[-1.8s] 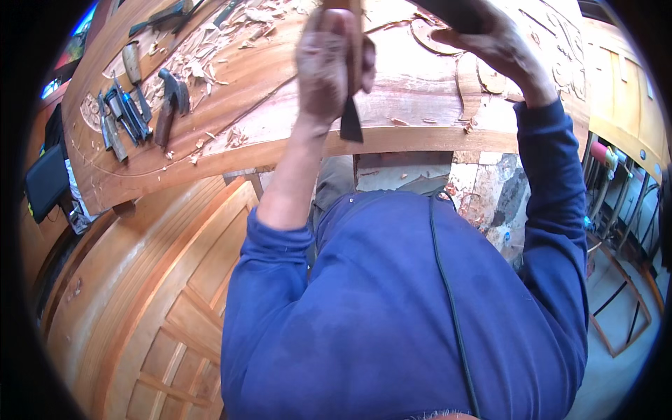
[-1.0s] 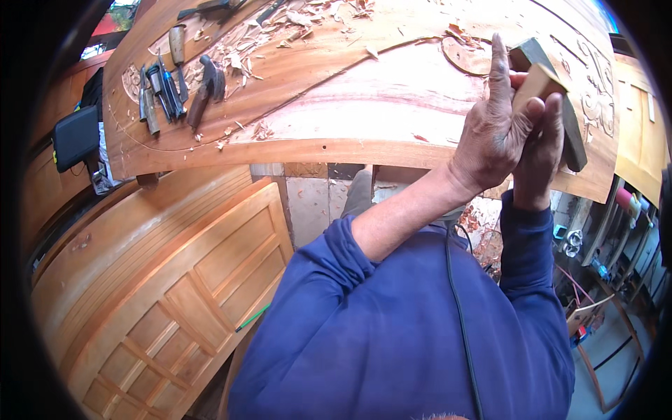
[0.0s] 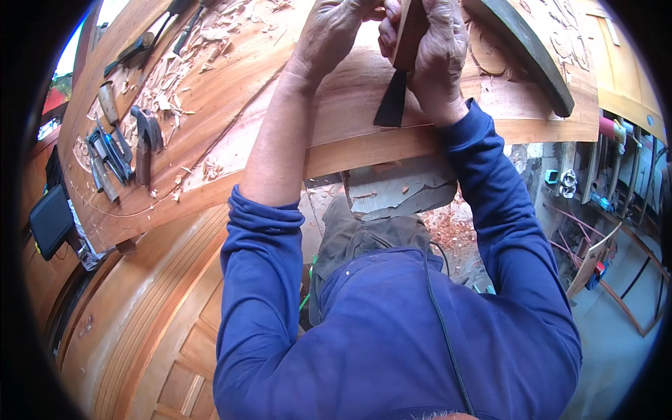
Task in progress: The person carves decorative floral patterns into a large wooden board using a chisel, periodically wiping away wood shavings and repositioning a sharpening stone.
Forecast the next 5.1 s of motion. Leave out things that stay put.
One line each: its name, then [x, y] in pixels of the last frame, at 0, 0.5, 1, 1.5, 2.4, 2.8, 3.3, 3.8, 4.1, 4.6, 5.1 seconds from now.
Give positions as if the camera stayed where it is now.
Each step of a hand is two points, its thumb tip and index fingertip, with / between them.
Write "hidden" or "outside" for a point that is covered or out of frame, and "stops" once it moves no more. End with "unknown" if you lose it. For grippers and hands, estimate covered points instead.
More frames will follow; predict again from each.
wide chisel with flat wooden handle: [405, 52] [360, 50] [398, 47] [370, 52] [377, 45] [340, 56] [319, 52] [472, 84] [450, 146] [426, 63] [416, 57]
pair of narrow dark-handled gouges: [181, 21] [181, 21] [181, 21] [181, 21] [181, 21] [181, 21] [181, 21] [181, 21] [181, 21] outside outside
left hand: outside outside outside outside outside outside outside [352, 46]/[343, 20] [160, 147]/[142, 136] outside outside
right hand: outside outside/[337, 6] outside outside outside outside/[328, 5] outside/[302, 13] [534, 106]/[565, 73] [459, 190]/[470, 148] [422, 103]/[440, 65] [417, 94]/[433, 58]

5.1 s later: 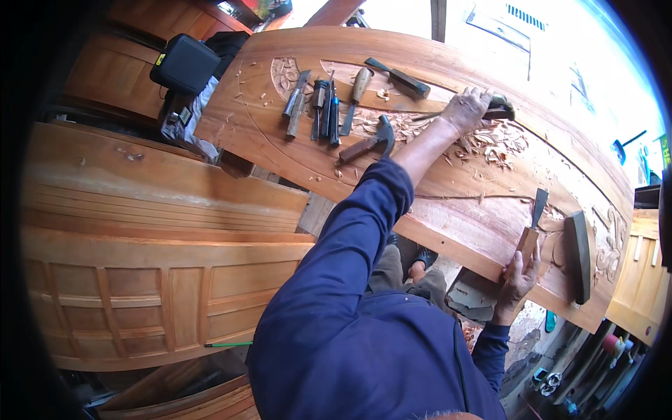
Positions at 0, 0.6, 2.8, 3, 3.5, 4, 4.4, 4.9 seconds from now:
wide chisel with flat wooden handle: [530, 235] [532, 239] [539, 246] stops
pair of narrow dark-handled gouges: [485, 108] [323, 38] [298, 65] stops
bunch of blue and black chisels: [331, 113] [331, 113] [331, 113] [334, 121] [338, 116] [324, 44] [315, 74] [312, 68]
left hand: [494, 122]/[489, 90] [335, 36]/[321, 38] [320, 112]/[333, 101] [328, 118]/[346, 115] [335, 115]/[347, 112] [323, 52]/[324, 43] [321, 69]/[313, 59] [352, 88]/[344, 64]
right hand: [520, 254]/[536, 240] [524, 252]/[540, 243] [533, 260]/[544, 254] stops

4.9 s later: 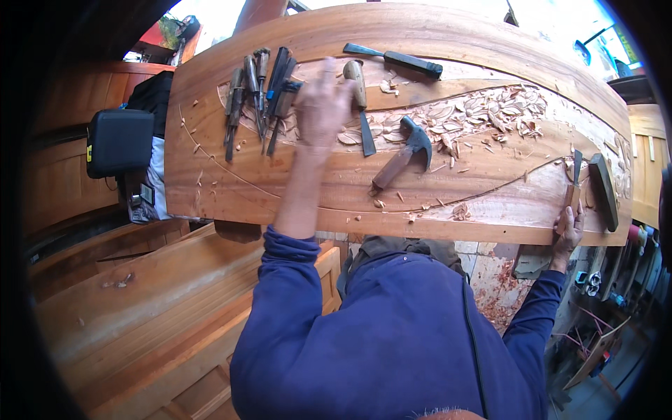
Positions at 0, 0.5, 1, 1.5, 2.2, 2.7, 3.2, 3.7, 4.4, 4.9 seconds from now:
wide chisel with flat wooden handle: [573, 193] [573, 194] [574, 196] [577, 199] [492, 273] [495, 266] [495, 271] [503, 261] [506, 254] [509, 247]
long chisel with black rectangular handle: [398, 60] [398, 60] [378, 52] [358, 83] stops
left hand: [346, 88]/[326, 61] [384, 69]/[393, 46] [384, 55]/[373, 46] [461, 220]/[477, 204] [510, 274]/[504, 267] [514, 259]/[505, 257] [514, 258]/[502, 256] [523, 246]/[512, 247] [526, 236]/[513, 238] [529, 231]/[516, 235]
right hand: [570, 210]/[576, 198] [569, 210]/[576, 199] [569, 210]/[576, 200] [572, 213]/[579, 201] [499, 286]/[494, 266] [503, 275]/[499, 257] [505, 277]/[501, 257] [513, 266]/[506, 249] [518, 256]/[510, 241] [521, 251]/[512, 238]

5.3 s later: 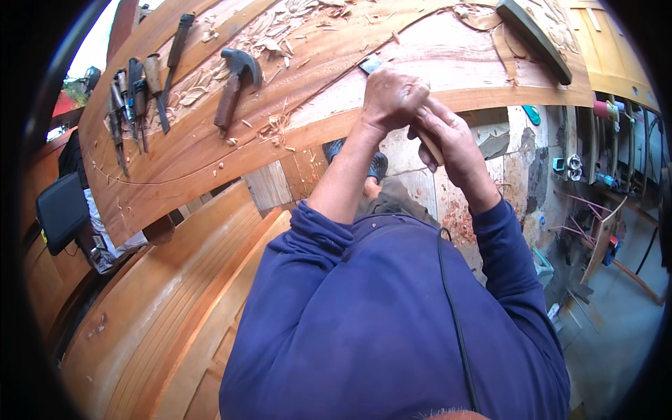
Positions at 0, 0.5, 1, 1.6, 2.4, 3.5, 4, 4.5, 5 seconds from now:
wide chisel with flat wooden handle: [407, 113] [415, 119] [418, 109] [419, 97] [393, 162] [392, 141] [398, 125] [385, 151] [385, 152]
left hand: [427, 89]/[416, 99] [420, 94]/[413, 100] [425, 80]/[412, 92] [437, 71]/[425, 86] [412, 138]/[402, 144] [413, 116]/[402, 127] [417, 102]/[408, 112] [404, 144]/[396, 144] [403, 129]/[395, 138]
right hand: [422, 114]/[410, 103] [469, 134]/[445, 125] [463, 107]/[451, 109] [432, 115]/[425, 95] [407, 164]/[401, 137] [409, 149]/[402, 127] [414, 135]/[405, 118] [403, 179]/[396, 149] [400, 163]/[395, 140]

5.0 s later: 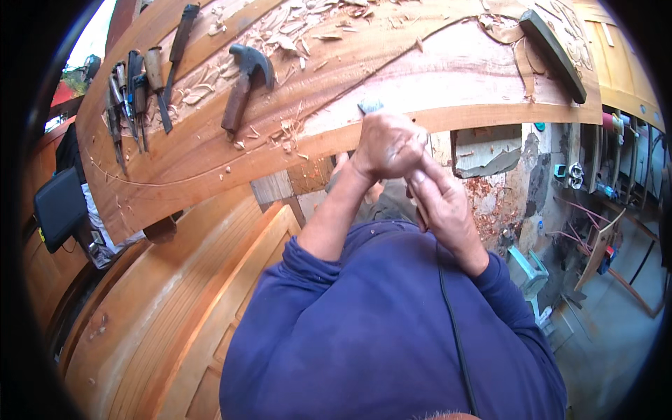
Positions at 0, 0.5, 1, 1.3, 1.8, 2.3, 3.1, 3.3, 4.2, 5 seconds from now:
wide chisel with flat wooden handle: [401, 166] [402, 160] [401, 144] [379, 155] [391, 182] [392, 165] [368, 173] [393, 174] [375, 188] [363, 188]
left hand: [422, 144]/[412, 152] [424, 133]/[406, 143] [423, 127]/[410, 128] [398, 142]/[394, 144] [411, 156]/[397, 163] [412, 143]/[401, 150] [386, 171]/[382, 165] [400, 160]/[398, 147] [396, 183]/[401, 167] [382, 162]/[373, 168]
right hand: [417, 179]/[412, 153] [417, 170]/[409, 144] [417, 155]/[408, 134] [400, 182]/[395, 148] [405, 187]/[397, 160] [406, 176]/[399, 149] [386, 211]/[378, 172] [405, 211]/[407, 166] [389, 202]/[379, 179] [374, 189]/[370, 165]

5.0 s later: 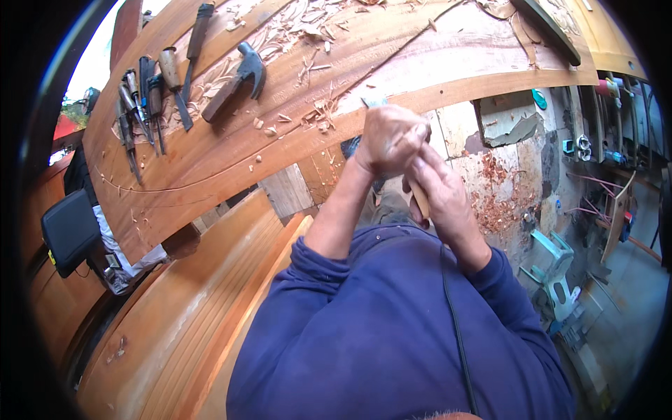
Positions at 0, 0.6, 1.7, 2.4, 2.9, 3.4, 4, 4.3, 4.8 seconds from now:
wide chisel with flat wooden handle: [404, 160] [414, 137] [399, 153] [438, 148] [382, 172] [380, 165] [383, 174] [383, 170] [392, 157]
left hand: [422, 128]/[411, 140] [431, 111]/[421, 123] [416, 124]/[407, 136] [363, 135]/[374, 112] [401, 156]/[401, 154] [394, 150]/[396, 147] [397, 149]/[394, 154] [397, 146]/[395, 150] [407, 135]/[405, 139]
right hand: [418, 156]/[406, 138] [431, 140]/[417, 126] [414, 154]/[402, 138] [455, 164]/[446, 139] [396, 173]/[378, 172] [393, 165]/[378, 155] [394, 178]/[385, 157] [395, 168]/[385, 150] [408, 159]/[397, 144]

